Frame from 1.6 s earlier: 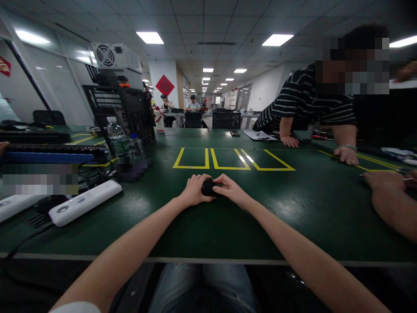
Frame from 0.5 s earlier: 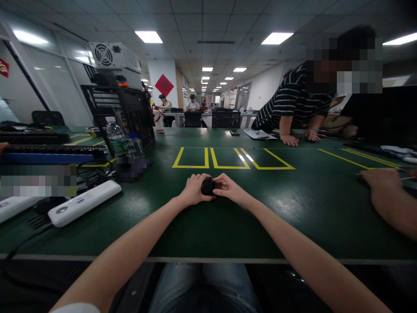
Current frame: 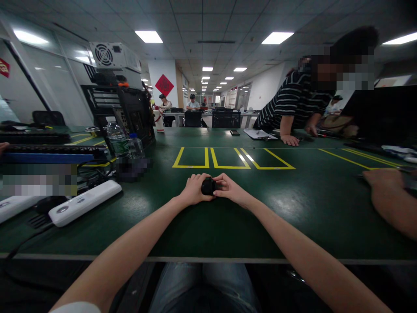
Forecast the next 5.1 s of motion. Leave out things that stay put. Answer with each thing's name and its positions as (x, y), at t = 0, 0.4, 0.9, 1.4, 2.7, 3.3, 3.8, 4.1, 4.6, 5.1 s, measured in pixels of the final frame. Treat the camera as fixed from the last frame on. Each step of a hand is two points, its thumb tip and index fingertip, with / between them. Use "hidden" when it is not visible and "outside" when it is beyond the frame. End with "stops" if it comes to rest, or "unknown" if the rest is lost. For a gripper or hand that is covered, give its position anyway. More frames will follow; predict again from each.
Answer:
black computer mouse: (208, 186) (207, 186) (208, 187) (208, 186) (210, 185) (103, 227) (133, 210) (184, 189) (205, 186) (206, 187)
left hand: (213, 198)/(211, 178) (213, 198)/(211, 179) (214, 198)/(211, 179) (214, 198)/(211, 178) (213, 195)/(208, 179) (108, 235)/(106, 210) (142, 216)/(140, 198) (191, 200)/(188, 184) (211, 197)/(209, 178) (212, 199)/(212, 179)
right hand: (216, 194)/(214, 182) (215, 191)/(213, 181) (215, 189)/(213, 180) (215, 188)/(214, 181) (217, 194)/(217, 186) (100, 236)/(111, 221) (132, 216)/(139, 202) (187, 192)/(187, 183) (210, 184)/(209, 179) (211, 190)/(209, 183)

